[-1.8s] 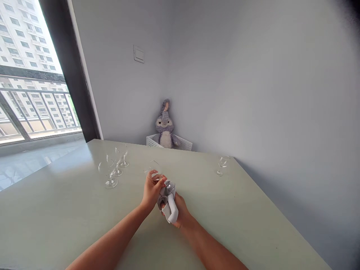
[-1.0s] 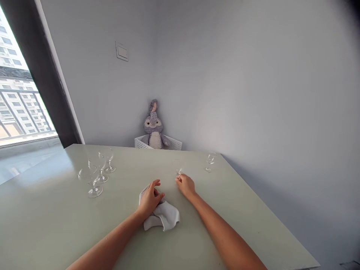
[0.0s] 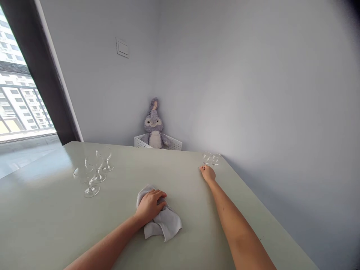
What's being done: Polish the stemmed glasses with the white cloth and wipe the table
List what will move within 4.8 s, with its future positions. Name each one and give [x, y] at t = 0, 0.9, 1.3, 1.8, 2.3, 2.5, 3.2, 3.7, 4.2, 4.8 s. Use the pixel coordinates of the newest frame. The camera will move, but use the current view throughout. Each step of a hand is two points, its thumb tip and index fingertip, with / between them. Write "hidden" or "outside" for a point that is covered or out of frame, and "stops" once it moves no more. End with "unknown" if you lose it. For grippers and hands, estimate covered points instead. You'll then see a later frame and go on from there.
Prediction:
white cloth: [161, 217] [148, 226] [159, 214] [176, 193] [162, 197] [162, 205] [169, 209] [170, 209] [167, 199] [158, 187]
clear stemmed glass: [87, 180] [87, 179] [107, 177] [154, 180] [160, 187] [161, 191] [164, 202] [163, 202] [163, 194] [157, 189]
left hand: [164, 203]/[168, 198] [100, 182]/[80, 185] [120, 177]/[111, 175] [152, 184]/[149, 175] [156, 191]/[159, 180] [157, 192]/[163, 181] [166, 204]/[166, 208] [163, 203]/[161, 214] [161, 199]/[158, 202] [158, 195]/[155, 200]
right hand: [202, 168]/[202, 170] [156, 203]/[161, 203] [168, 186]/[172, 192] [182, 183]/[183, 190] [165, 195]/[163, 189] [162, 201]/[160, 198] [175, 209]/[173, 208] [174, 212]/[172, 210] [168, 204]/[165, 206] [162, 199]/[156, 190]

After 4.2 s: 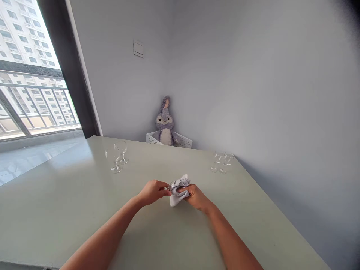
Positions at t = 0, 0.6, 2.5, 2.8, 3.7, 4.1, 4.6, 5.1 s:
white cloth: [179, 191] [170, 179] [174, 188] [167, 193] [169, 216] stops
clear stemmed glass: [173, 188] [167, 183] [156, 174] [159, 175] [154, 174] [170, 176] [205, 159] [206, 159]
left hand: [171, 192]/[168, 195] [168, 189]/[165, 193] [162, 174]/[163, 175] [167, 176]/[168, 183] [165, 176]/[158, 170] [171, 185]/[166, 172] [169, 190]/[170, 180] [169, 190]/[169, 181]
right hand: [178, 197]/[175, 199] [172, 192]/[166, 183] [177, 196]/[175, 189] [172, 190]/[169, 191] [169, 188]/[169, 184] [171, 182]/[169, 181] [201, 166]/[200, 169] [203, 165]/[205, 165]

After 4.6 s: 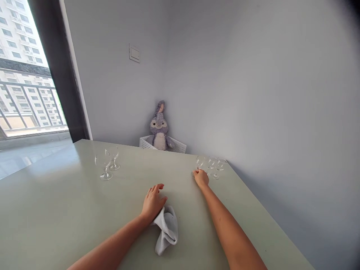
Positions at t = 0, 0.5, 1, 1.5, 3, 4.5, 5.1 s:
white cloth: [166, 229] [166, 229] [157, 237] [166, 215] [174, 205] [179, 192] [172, 188]
clear stemmed glass: [103, 166] [103, 166] [103, 166] [106, 167] [168, 197] [170, 199] [168, 194]
left hand: [163, 198]/[164, 187] [163, 197]/[163, 188] [122, 174]/[113, 175] [115, 169]/[106, 166] [167, 200]/[167, 193] [166, 201]/[162, 209] [167, 201]/[162, 205]
right hand: [195, 172]/[195, 174] [198, 170]/[199, 171] [156, 228]/[168, 226] [172, 197]/[170, 199] [176, 205]/[170, 202] [183, 199]/[176, 200] [175, 193]/[170, 191]

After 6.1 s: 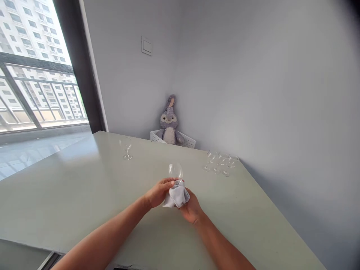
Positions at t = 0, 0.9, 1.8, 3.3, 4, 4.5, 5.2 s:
white cloth: [177, 195] [167, 195] [175, 215] [174, 221] [174, 221] [172, 214] [189, 202]
clear stemmed glass: [176, 176] [170, 179] [152, 168] [215, 168] stops
clear stemmed glass: [126, 149] [126, 149] [126, 149] [126, 149] [126, 149] [125, 151] [152, 168]
left hand: [176, 183]/[183, 182] [176, 182]/[175, 193] [161, 169]/[160, 168] [179, 195]/[179, 190] [144, 164]/[141, 162] [131, 151]/[119, 148] [158, 170]/[155, 165]
right hand: [181, 186]/[177, 188] [174, 200]/[170, 196] [176, 192]/[174, 194] [210, 174]/[209, 176] [216, 171]/[218, 175] [163, 218]/[171, 217] [194, 191]/[194, 199]

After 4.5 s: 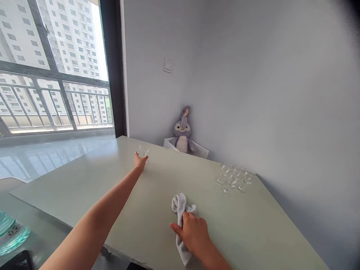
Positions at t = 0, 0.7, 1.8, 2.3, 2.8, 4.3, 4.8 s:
white cloth: [183, 221] [201, 212] [189, 208] [187, 215] [191, 216] [191, 193] [188, 183]
clear stemmed glass: [143, 155] [167, 173] [187, 195] [188, 200] [190, 202] [189, 200] [195, 180]
left hand: [148, 156]/[139, 152] [171, 176]/[169, 171] [185, 202]/[186, 191] [186, 211]/[187, 196] [182, 207]/[182, 199] [185, 209]/[185, 203] [185, 188]/[188, 176]
right hand: [174, 224]/[182, 224] [206, 201]/[206, 209] [191, 205]/[188, 203] [189, 211]/[187, 210] [192, 214]/[190, 215] [193, 193]/[188, 195] [193, 185]/[186, 180]

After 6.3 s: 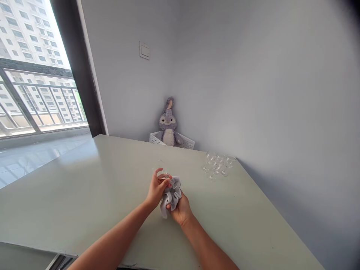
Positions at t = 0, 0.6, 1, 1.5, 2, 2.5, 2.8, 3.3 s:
white cloth: [172, 197] [169, 210] [169, 210] [169, 210] [169, 210] [169, 206] [179, 186] [177, 209]
clear stemmed glass: [164, 175] [167, 181] [220, 177] [225, 170] stops
left hand: [169, 178]/[164, 170] [171, 184]/[167, 172] [177, 197]/[180, 192] [178, 195]/[180, 192] [177, 194]/[180, 192] [166, 189]/[165, 184] [163, 176]/[166, 174] [186, 218]/[189, 201]
right hand: [174, 184]/[169, 186] [173, 184]/[170, 187] [210, 184]/[208, 184] [222, 176]/[221, 179] [219, 176]/[220, 176] [179, 200]/[184, 204] [191, 188]/[188, 186] [200, 199]/[194, 195]

